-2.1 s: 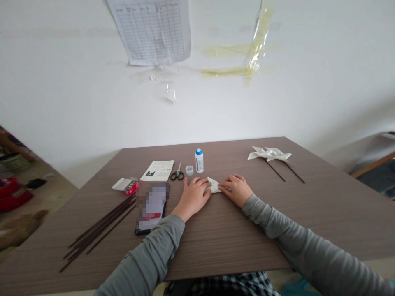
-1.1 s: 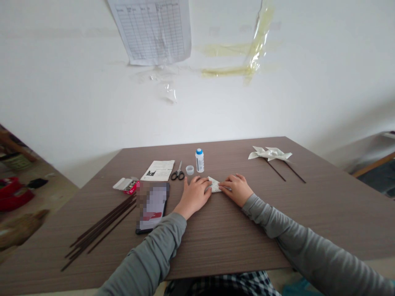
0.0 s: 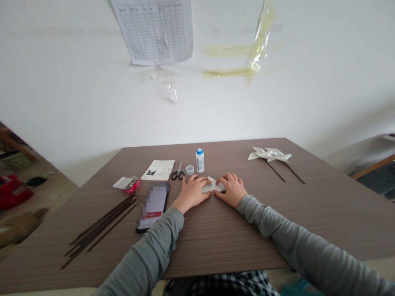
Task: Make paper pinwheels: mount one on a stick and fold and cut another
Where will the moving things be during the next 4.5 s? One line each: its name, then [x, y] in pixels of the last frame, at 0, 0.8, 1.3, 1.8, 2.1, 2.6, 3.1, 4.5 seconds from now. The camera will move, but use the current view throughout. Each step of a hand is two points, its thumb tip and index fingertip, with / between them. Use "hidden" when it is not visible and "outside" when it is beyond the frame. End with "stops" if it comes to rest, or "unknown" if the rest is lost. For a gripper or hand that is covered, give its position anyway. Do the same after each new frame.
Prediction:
right hand: [214, 190]/[214, 185] [221, 192]/[217, 186] [226, 191]/[217, 186] [231, 190]/[217, 186] [232, 191]/[217, 186] [225, 190]/[217, 185] [233, 191]/[220, 188] [221, 192]/[218, 185]

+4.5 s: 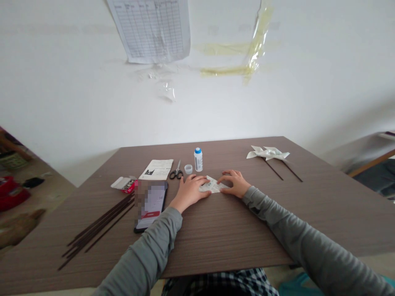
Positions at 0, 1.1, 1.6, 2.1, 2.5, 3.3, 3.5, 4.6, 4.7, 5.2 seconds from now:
left hand: [210, 193]/[210, 182] [203, 193]/[205, 184] [198, 193]/[200, 184] [191, 193]/[198, 186] [188, 194]/[197, 187] [201, 191]/[204, 182] [205, 191]/[206, 183] [199, 193]/[200, 180] [197, 193]/[199, 181] [188, 195]/[194, 187]
right hand: [219, 191]/[216, 184] [220, 191]/[214, 184] [220, 191]/[213, 184] [220, 191]/[213, 184] [220, 191]/[214, 184] [222, 191]/[214, 184] [216, 192]/[213, 184] [222, 191]/[215, 182] [223, 191]/[216, 183] [231, 190]/[221, 184]

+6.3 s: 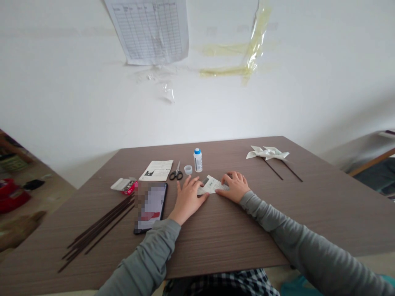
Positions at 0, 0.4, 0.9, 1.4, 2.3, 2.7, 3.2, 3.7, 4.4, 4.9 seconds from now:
left hand: [204, 194]/[206, 189] [207, 193]/[206, 188] [205, 193]/[205, 188] [198, 194]/[199, 187] [189, 194]/[193, 189] [188, 194]/[192, 189] [191, 193]/[194, 187] [193, 194]/[197, 188] stops
right hand: [217, 191]/[220, 184] [213, 191]/[220, 185] [216, 191]/[220, 183] [225, 191]/[221, 182] [234, 190]/[225, 184] [235, 189]/[225, 186] [226, 185]/[221, 182] [221, 188]/[219, 183] [222, 189]/[218, 183] [225, 188]/[222, 184]

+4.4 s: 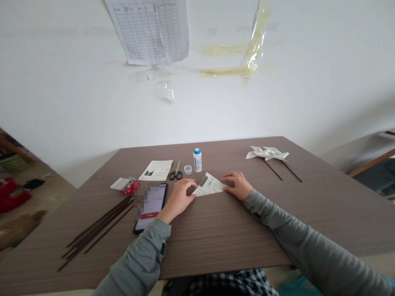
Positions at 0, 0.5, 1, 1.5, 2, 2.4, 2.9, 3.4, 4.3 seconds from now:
square of newspaper: [209, 185] [210, 184] [211, 185] [211, 185] [211, 187] [213, 195] [213, 193] stops
left hand: [192, 195]/[197, 191] [193, 195]/[197, 190] [192, 194]/[196, 191] [193, 192]/[196, 192] [197, 188]/[198, 191] [196, 200]/[198, 192] [193, 197]/[197, 189] [192, 195]/[197, 188] [179, 183]/[183, 178]
right hand: [222, 189]/[218, 183] [224, 188]/[221, 184] [224, 185]/[223, 185] [220, 179]/[225, 187] [218, 189]/[224, 190] [220, 194]/[222, 190] [229, 189]/[222, 187] [231, 189]/[221, 186] [226, 182]/[222, 181]

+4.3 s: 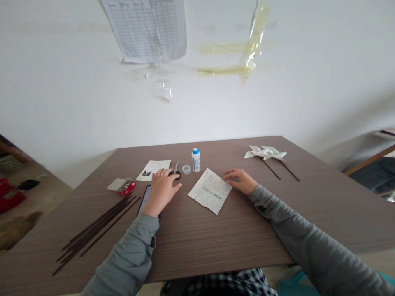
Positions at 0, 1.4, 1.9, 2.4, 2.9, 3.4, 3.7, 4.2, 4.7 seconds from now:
black-handled scissors: [175, 171] [180, 173] [191, 179] [202, 188] [204, 189] [212, 190] [218, 187] [220, 187] [223, 184]
left hand: [177, 183]/[181, 178] [176, 181]/[180, 187] [187, 188]/[191, 194] [196, 198]/[201, 204] [197, 201]/[203, 199] [196, 200]/[202, 194] stops
right hand: [225, 182]/[220, 181] [225, 180]/[222, 181] [223, 186]/[222, 182] [222, 188]/[218, 185] [212, 192]/[210, 193] [218, 187]/[219, 191] [224, 189]/[222, 187] [225, 190]/[223, 189] [229, 186]/[222, 183]

